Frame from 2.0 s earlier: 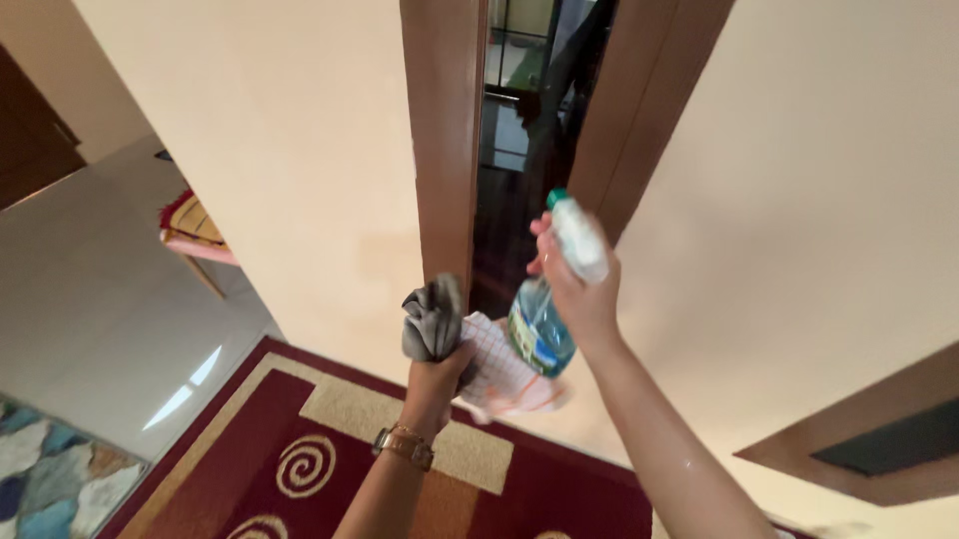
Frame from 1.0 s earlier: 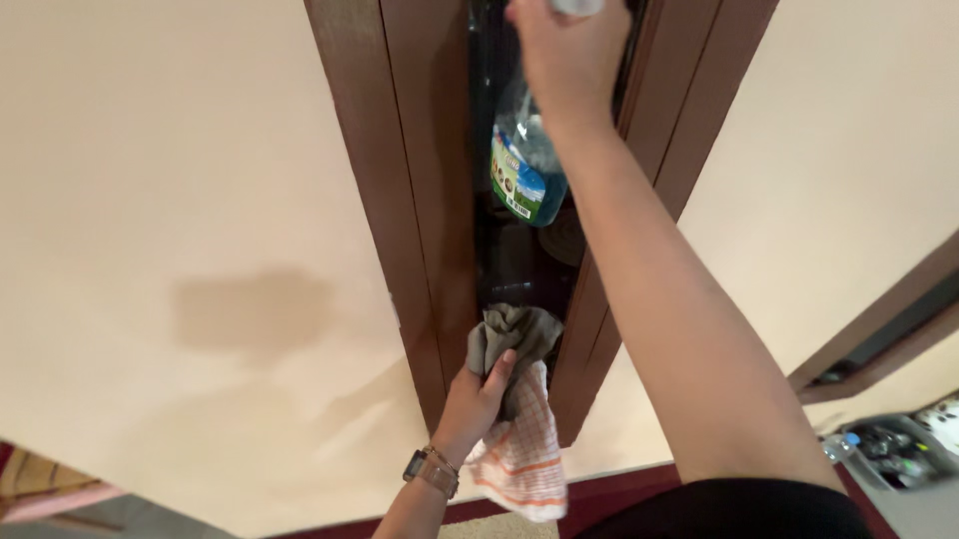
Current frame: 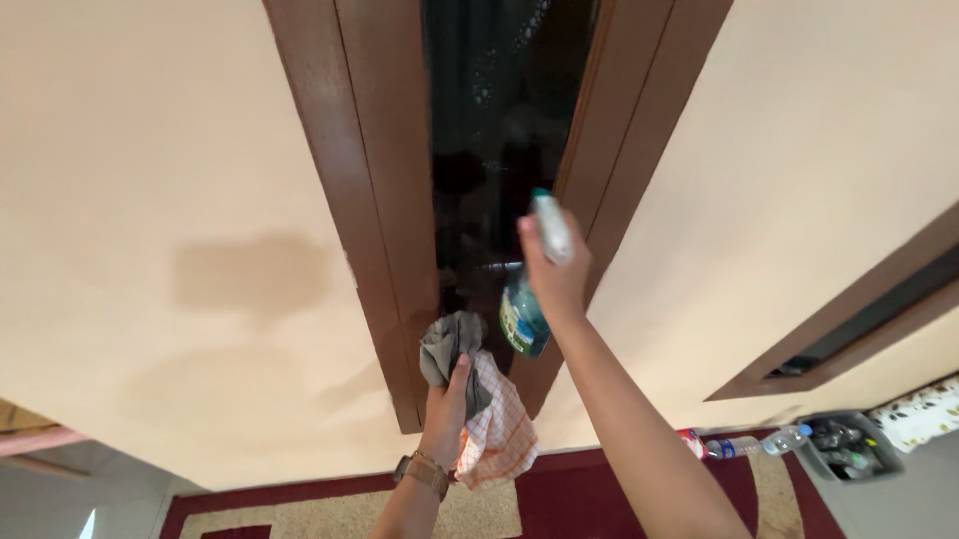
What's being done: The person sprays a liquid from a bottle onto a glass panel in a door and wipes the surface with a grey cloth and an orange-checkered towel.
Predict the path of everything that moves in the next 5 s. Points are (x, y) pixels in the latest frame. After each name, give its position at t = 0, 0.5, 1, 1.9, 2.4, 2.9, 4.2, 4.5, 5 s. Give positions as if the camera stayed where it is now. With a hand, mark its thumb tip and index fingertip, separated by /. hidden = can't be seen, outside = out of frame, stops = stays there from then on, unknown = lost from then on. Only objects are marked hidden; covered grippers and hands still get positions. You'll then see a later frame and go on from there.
spray bottle of blue cleaner: (532, 292) (495, 380) (510, 410) (503, 492) (497, 486) (464, 513) (452, 523) stops
grey cloth: (454, 356) (434, 426) (432, 466) (409, 424) (401, 460) (404, 487) (430, 486) (470, 437) (501, 421)
orange-checkered towel: (494, 427) (494, 477) (494, 497) (448, 445) (436, 489) (429, 521) outside stops
left hand: (462, 358)/(458, 348) (444, 424)/(448, 417) (439, 472)/(444, 464) (414, 435)/(413, 417) (401, 466)/(401, 448) (400, 493)/(404, 482) (424, 478)/(413, 460) (434, 414)/(451, 406) (447, 360)/(422, 367)
right hand: (526, 219)/(535, 215) (459, 337)/(464, 334) (483, 376)/(493, 376) (489, 448)/(501, 443) (480, 478)/(498, 450) (454, 508)/(465, 480) (473, 460)/(470, 460) (536, 414)/(540, 401) (521, 412)/(520, 396)

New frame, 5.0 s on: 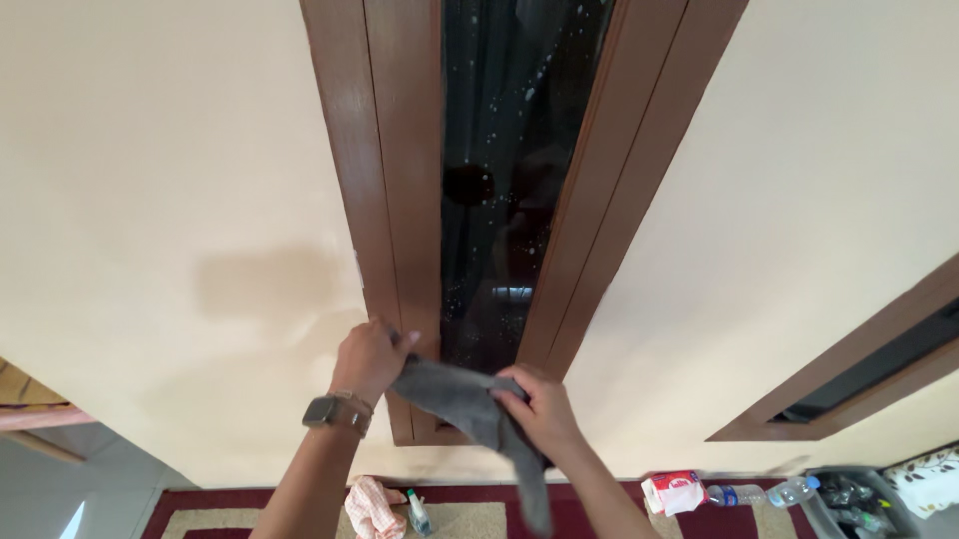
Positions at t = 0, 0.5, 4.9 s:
grey cloth: (472, 407) (517, 344) (514, 192)
left hand: (418, 334)/(391, 340) (501, 312)/(503, 290) unknown
right hand: (494, 397)/(496, 381) (556, 286)/(563, 279) (509, 189)/(537, 149)

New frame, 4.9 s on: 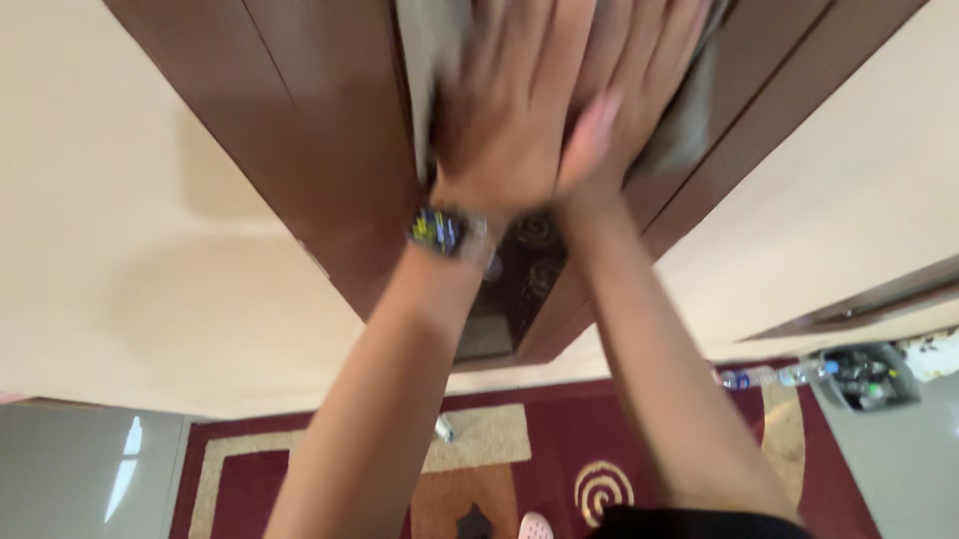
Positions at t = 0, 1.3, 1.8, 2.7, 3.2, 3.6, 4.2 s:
grey cloth: (569, 75) (524, 288) (519, 303) (544, 274) (509, 337) (523, 340) (497, 339)
right hand: (562, 71)/outside (518, 288)/(537, 265) (516, 302)/(528, 286) unknown

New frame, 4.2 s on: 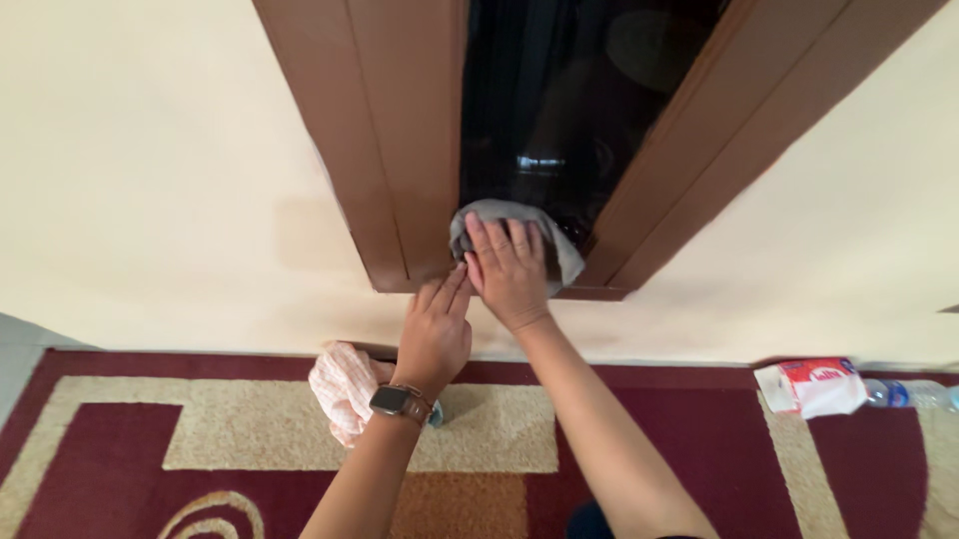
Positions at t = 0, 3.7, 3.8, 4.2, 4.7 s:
grey cloth: (515, 243) hidden outside (602, 150) outside
left hand: (461, 324)/(471, 279) (538, 205)/(534, 130) (632, 117)/(630, 2) (611, 234)/(634, 163) (641, 164)/(693, 36)

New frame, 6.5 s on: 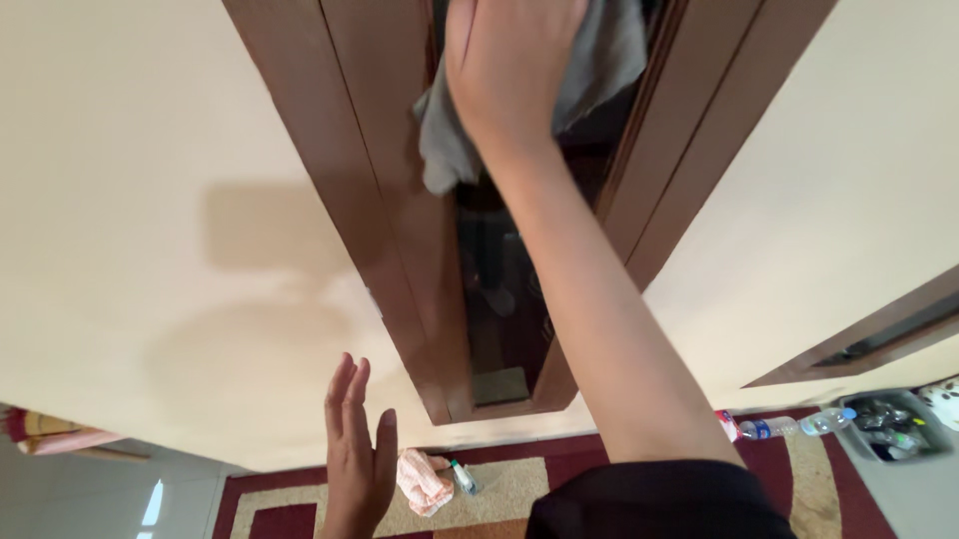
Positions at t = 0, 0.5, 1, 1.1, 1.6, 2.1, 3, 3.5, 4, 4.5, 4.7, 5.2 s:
grey cloth: hidden hidden (565, 127) (541, 178) (529, 350) (506, 377) (502, 406) (525, 407) (478, 365) (482, 416) (487, 412) (422, 346)
left hand: (387, 411)/(364, 363) (444, 373)/(428, 324) (448, 396)/(433, 347) (454, 411)/(441, 362) (468, 491)/(457, 448) (457, 476)/(445, 450) (464, 486)/(454, 465) (456, 494)/(445, 473) (451, 477)/(439, 458) (452, 487)/(438, 470) (449, 490)/(435, 474) (430, 483)/(416, 459)

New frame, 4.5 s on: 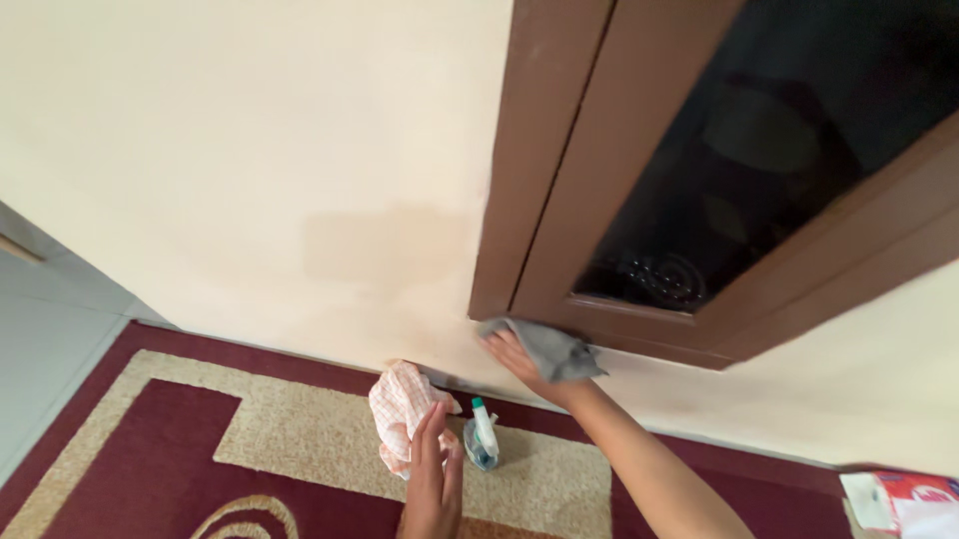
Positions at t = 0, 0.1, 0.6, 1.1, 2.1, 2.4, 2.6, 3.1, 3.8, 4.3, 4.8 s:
grey cloth: (542, 349) (559, 342) outside outside hidden hidden hidden hidden hidden hidden hidden
left hand: (454, 447)/(439, 406) (447, 451)/(431, 412) (439, 402)/(423, 339) (408, 475)/(388, 391) unknown
right hand: (517, 352)/(487, 331) (529, 353)/(496, 333) outside (538, 4)/outside unknown

